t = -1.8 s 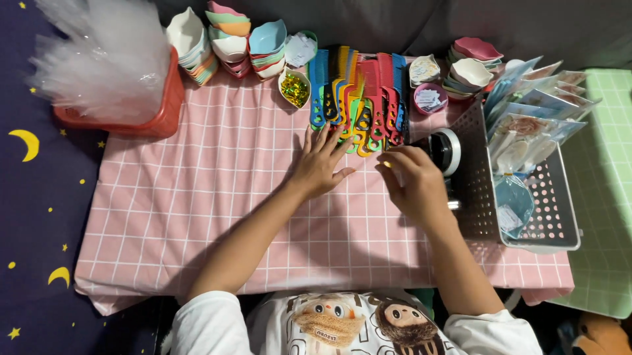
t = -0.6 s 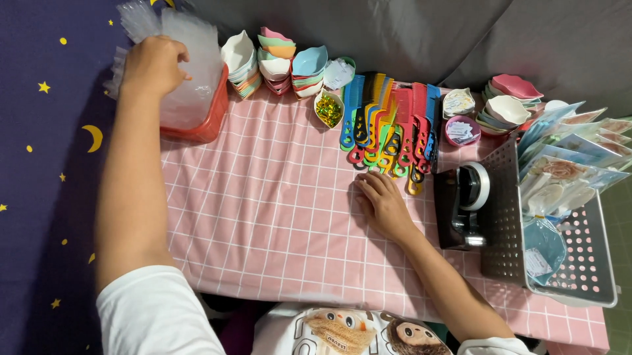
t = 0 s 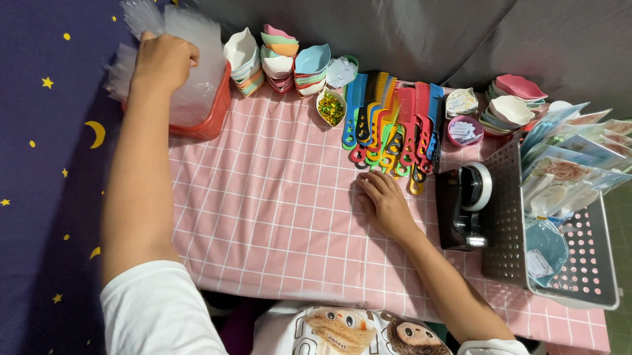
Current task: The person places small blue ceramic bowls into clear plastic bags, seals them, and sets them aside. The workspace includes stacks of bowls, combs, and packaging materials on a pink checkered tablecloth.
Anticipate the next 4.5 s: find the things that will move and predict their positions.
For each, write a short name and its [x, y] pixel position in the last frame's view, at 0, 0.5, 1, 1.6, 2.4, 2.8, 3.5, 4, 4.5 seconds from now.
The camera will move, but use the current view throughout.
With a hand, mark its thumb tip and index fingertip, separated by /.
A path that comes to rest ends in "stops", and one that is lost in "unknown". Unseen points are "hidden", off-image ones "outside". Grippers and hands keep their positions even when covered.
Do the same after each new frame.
blue leaf-shaped bowl: [312, 59] [312, 59] [312, 59] [312, 59] [312, 59] [312, 59] [316, 54] [350, 70] [370, 185]
clear plastic bag: hidden hidden [189, 32] [344, 170] [361, 224] [360, 212] [369, 227] [354, 224] [349, 230]
left hand: [184, 61]/[195, 68] [167, 52]/[184, 51] outside/[184, 8] [340, 128]/[344, 127] [360, 196]/[365, 191] [357, 179]/[357, 176] [308, 73]/[312, 77] [326, 77]/[334, 82] [355, 171]/[350, 176]
right hand: [360, 194]/[357, 179] [360, 194]/[356, 178] [360, 193]/[357, 178] [390, 183]/[375, 176] [368, 198]/[368, 190] [371, 199]/[382, 207] [370, 200]/[385, 207] [365, 206]/[373, 210] [383, 193]/[374, 206]

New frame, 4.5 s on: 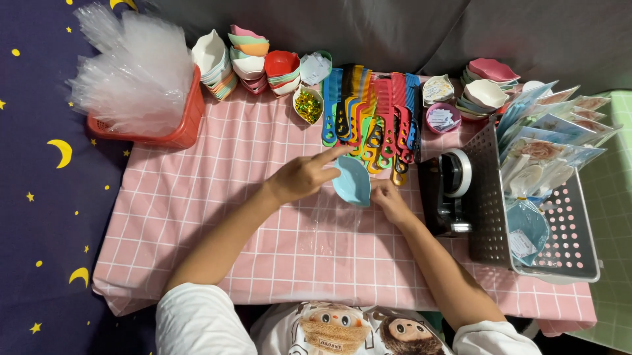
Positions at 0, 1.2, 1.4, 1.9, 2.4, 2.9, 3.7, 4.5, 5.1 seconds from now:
blue leaf-shaped bowl: [352, 181] [388, 135] [383, 126] [375, 133] [371, 136] [380, 127] [354, 141] [339, 149] [322, 146]
clear plastic bag: [336, 229] [346, 182] [344, 178] [355, 191] [358, 199] [350, 190] [339, 192] [328, 194] [310, 188]
left hand: [335, 169]/[331, 174] [320, 143]/[328, 160] [325, 158]/[326, 152] [343, 169]/[336, 165] [349, 164]/[345, 161] [343, 157]/[347, 158] [345, 160]/[335, 148] [336, 162]/[333, 138] [319, 162]/[321, 138]
right hand: [366, 189]/[359, 201] [386, 132]/[388, 150] [380, 128]/[383, 144] [377, 138]/[375, 151] [373, 140]/[372, 154] [386, 129]/[387, 125] [366, 143]/[366, 127] [344, 155]/[347, 123] [375, 123]/[374, 118]

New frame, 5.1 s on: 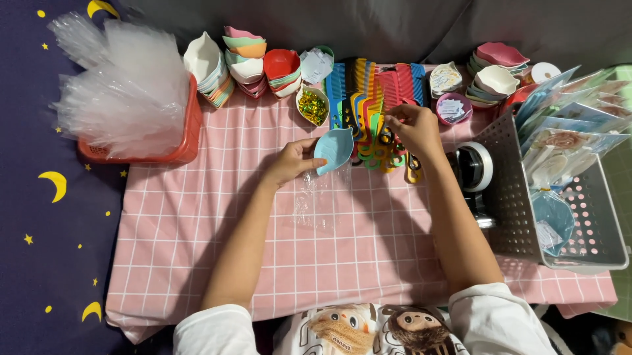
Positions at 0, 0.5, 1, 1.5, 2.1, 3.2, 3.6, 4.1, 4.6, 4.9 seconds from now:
blue leaf-shaped bowl: [334, 150] [330, 146] [330, 142] [330, 142] [332, 135] [336, 138] [340, 150] [345, 143] [341, 144] [348, 146]
clear plastic bag: [322, 193] [323, 192] [324, 186] [323, 184] [338, 177] [346, 177] [343, 174] [344, 167] stops
small white paper label: hidden hidden hidden [331, 66] [370, 105] [347, 139] [340, 154] [345, 145] [340, 147] [346, 147]
left hand: [329, 165]/[328, 140] [322, 159]/[323, 133] [320, 157]/[323, 130] [320, 158]/[323, 132] [329, 150]/[320, 130] [335, 150]/[324, 132] [336, 152]/[325, 132] [341, 153]/[337, 138] [332, 146]/[326, 125] [337, 148]/[337, 137]
right hand: [385, 120]/[384, 115] [331, 62]/[320, 63] [312, 62]/[313, 64] [343, 67]/[338, 68] [371, 111]/[381, 89] [341, 136]/[343, 132] [344, 132]/[338, 116] [355, 124]/[347, 112] [343, 133]/[340, 110] [349, 121]/[347, 112]

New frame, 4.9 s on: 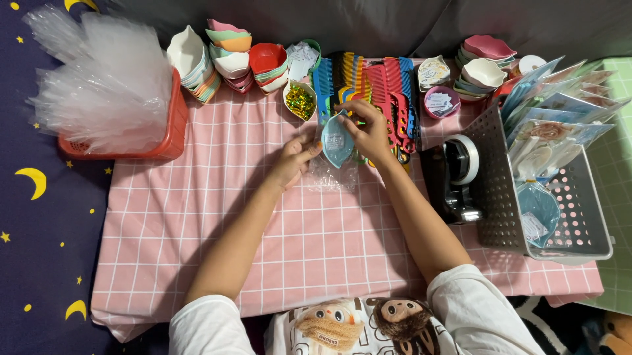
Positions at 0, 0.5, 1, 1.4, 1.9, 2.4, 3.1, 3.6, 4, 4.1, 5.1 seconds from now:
blue leaf-shaped bowl: [337, 141] [333, 140] [334, 144] [337, 144] [338, 149] [336, 152] [342, 135] [362, 154] [359, 166] [359, 167] [357, 178]
clear plastic bag: [333, 158] [330, 152] [332, 148] [335, 144] [338, 140] [337, 141] [345, 123] [363, 142] [361, 154] [361, 154] [358, 166]
small white paper label: [335, 142] [331, 142] [331, 145] [332, 144] [335, 150] [333, 154] [337, 137] [360, 156] [357, 167] [357, 168] [355, 179]
left hand: [326, 143]/[327, 131] [329, 145]/[327, 139] [324, 144]/[324, 121] [325, 146]/[326, 126] [327, 146]/[328, 123] [328, 148]/[327, 122] [335, 131]/[327, 106] [355, 131]/[358, 122] [356, 144]/[360, 139] [356, 145]/[361, 140] [365, 145]/[361, 138]
right hand: [338, 115]/[335, 106] [338, 120]/[333, 108] [339, 121]/[340, 112] [340, 120]/[345, 117] [342, 118]/[345, 119] [346, 118]/[352, 122] [385, 108]/[356, 105] [371, 134]/[366, 128] [384, 135]/[382, 125] [383, 135]/[382, 120] [370, 139]/[360, 147]

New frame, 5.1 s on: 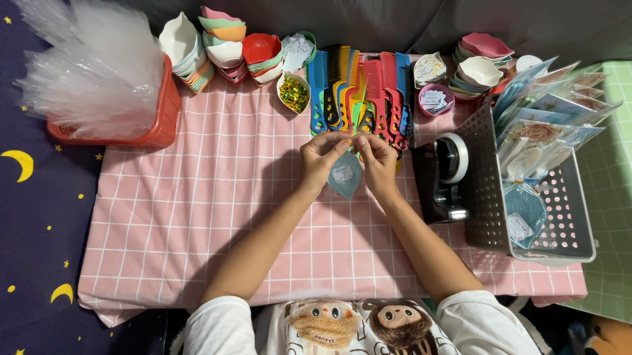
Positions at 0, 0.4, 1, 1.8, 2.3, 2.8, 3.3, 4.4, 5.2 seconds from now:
blue leaf-shaped bowl: [344, 174] [345, 172] [347, 173] [347, 168] [348, 171] [347, 172] [347, 162] [346, 150] [341, 139]
clear plastic bag: [346, 162] [346, 161] [348, 162] [349, 157] [349, 159] [347, 159] [343, 152] [348, 144] [340, 134]
left hand: [353, 140]/[350, 134] [351, 138]/[349, 133] [351, 143]/[350, 137] [347, 137]/[348, 134] [351, 144]/[356, 141] [351, 143]/[356, 139] [333, 130]/[342, 124] [362, 162]/[343, 122] [338, 143]/[342, 129]
right hand: [358, 135]/[348, 143] [364, 133]/[350, 142] [366, 134]/[350, 141] [371, 133]/[355, 142] [370, 138]/[357, 143] [366, 138]/[348, 130] [348, 145]/[352, 131] [366, 132]/[361, 133] [360, 156]/[356, 120]

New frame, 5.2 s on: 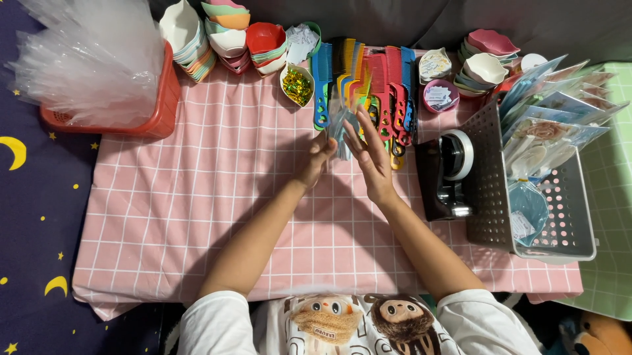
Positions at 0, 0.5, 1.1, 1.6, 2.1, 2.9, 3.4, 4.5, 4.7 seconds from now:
blue leaf-shaped bowl: [345, 133] [345, 156] [329, 142] [337, 137] [343, 136] [350, 131] [339, 174] stops
clear plastic bag: [344, 128] [350, 147] [337, 137] [341, 138] [337, 140] [308, 131] [310, 87] [360, 142] [363, 131]
small white paper label: hidden hidden hidden hidden [326, 134] [338, 132] [333, 181] stops
left hand: [341, 137]/[345, 123] [351, 155]/[355, 134] [326, 139]/[335, 125] [331, 157]/[341, 116] [324, 138]/[330, 116] [294, 115]/[289, 96] [288, 109]/[292, 120] [336, 133]/[333, 118] [339, 142]/[340, 115]
right hand: [364, 150]/[361, 114] [367, 137]/[377, 117] [379, 134]/[370, 130] [360, 139]/[360, 129] [367, 135]/[369, 134] [375, 129]/[376, 131] [354, 156]/[352, 151] [393, 119]/[386, 128] [381, 121]/[373, 121]

